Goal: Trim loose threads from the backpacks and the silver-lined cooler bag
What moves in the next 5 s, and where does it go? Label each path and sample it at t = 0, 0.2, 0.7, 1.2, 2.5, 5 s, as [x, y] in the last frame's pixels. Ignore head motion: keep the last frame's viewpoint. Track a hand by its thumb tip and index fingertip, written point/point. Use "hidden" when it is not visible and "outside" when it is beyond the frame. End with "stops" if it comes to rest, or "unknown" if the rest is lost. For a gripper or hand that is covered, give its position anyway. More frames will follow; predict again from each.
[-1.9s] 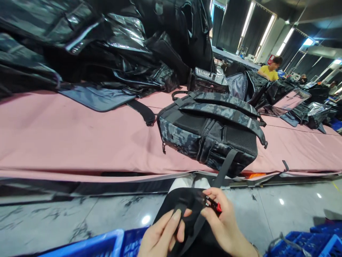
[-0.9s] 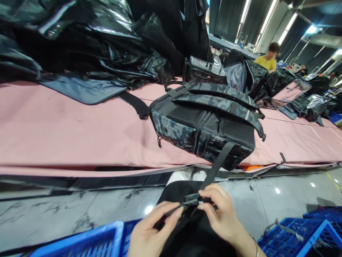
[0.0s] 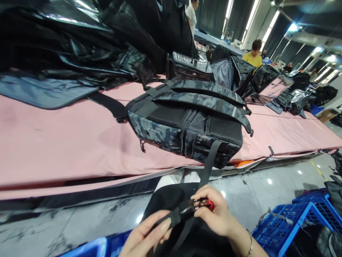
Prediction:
thread snips with red ribbon: [200, 203] [202, 211] [202, 196] [195, 206] [237, 190] [212, 172]
right hand: [191, 213]/[188, 205] [183, 227]/[186, 219] [198, 202]/[197, 192] [195, 208]/[193, 208] [236, 191]/[233, 185] [209, 173]/[206, 169]

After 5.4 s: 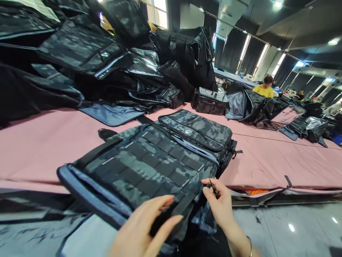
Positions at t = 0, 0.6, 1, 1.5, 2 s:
thread snips with red ribbon: [214, 190] [208, 193] [203, 204] stops
left hand: [169, 222]/[165, 205] [175, 210]/[172, 212] [173, 211]/[175, 209] [174, 212]/[177, 205] [174, 213]/[178, 207]
right hand: [203, 190]/[201, 184] [200, 192]/[199, 188] [201, 209]/[199, 199] [199, 209]/[194, 201] [201, 207]/[196, 199]

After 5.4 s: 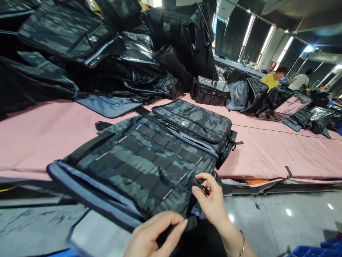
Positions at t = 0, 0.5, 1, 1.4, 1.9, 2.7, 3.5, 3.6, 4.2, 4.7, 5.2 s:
thread snips with red ribbon: [203, 188] [203, 189] [209, 185] [208, 191] [207, 194] [206, 196] [209, 194] [209, 195] [208, 196] [208, 191] [208, 192]
right hand: [195, 192]/[196, 180] [197, 190]/[198, 184] [199, 189]/[201, 185] [199, 191]/[202, 187] [207, 199]/[206, 192] [204, 200]/[203, 194] [201, 199]/[204, 192] [203, 201]/[204, 193] [201, 200]/[203, 193] [200, 195]/[203, 188] [201, 196]/[203, 188]

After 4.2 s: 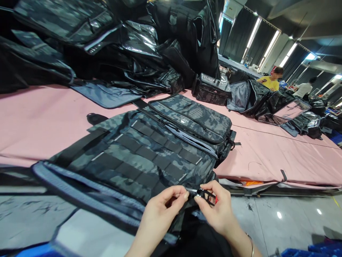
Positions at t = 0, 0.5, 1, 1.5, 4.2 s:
thread snips with red ribbon: [205, 195] [205, 190] [205, 191] [198, 197] [194, 197]
left hand: [187, 195]/[186, 199] [187, 192]/[186, 195] [185, 192]/[183, 197] [181, 194]/[178, 199] unknown
right hand: [198, 199]/[200, 192] [197, 194]/[200, 187] [198, 195]/[201, 187] [195, 204]/[194, 197] [171, 204]/[175, 190]

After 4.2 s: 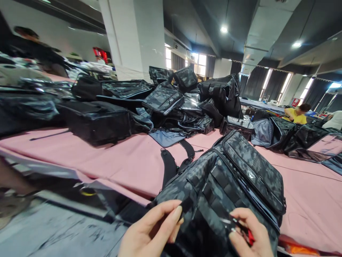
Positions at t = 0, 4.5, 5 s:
thread snips with red ribbon: [240, 228] [219, 211] [218, 198]
right hand: [225, 230]/[224, 219] [211, 212]/[213, 219] [211, 199]/[209, 209]

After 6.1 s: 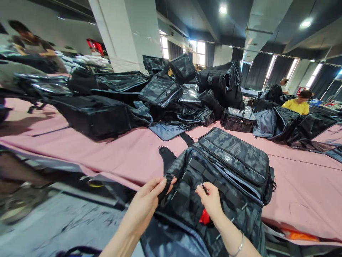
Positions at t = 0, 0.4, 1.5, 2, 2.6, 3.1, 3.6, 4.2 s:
gray camouflage backpack: [218, 187] [218, 186] [217, 186] [218, 184] [218, 185] [218, 184] [215, 184] [210, 184]
thread snips with red ribbon: [204, 188] [197, 185] [191, 178] [193, 178] [191, 178] [191, 178] [201, 174] [256, 185]
left hand: [170, 180]/[171, 180] [167, 180]/[173, 179] [172, 180]/[173, 178] [171, 180]/[173, 178] [173, 179]/[173, 178] [174, 180]/[174, 179] [172, 174]/[173, 176] [189, 159]/[189, 160]
right hand: [197, 186]/[198, 195] [192, 188]/[192, 185] [191, 181]/[191, 177] [191, 181]/[191, 178] [191, 181]/[190, 179] [190, 180]/[189, 179] [197, 176]/[196, 175] [250, 185]/[249, 183]

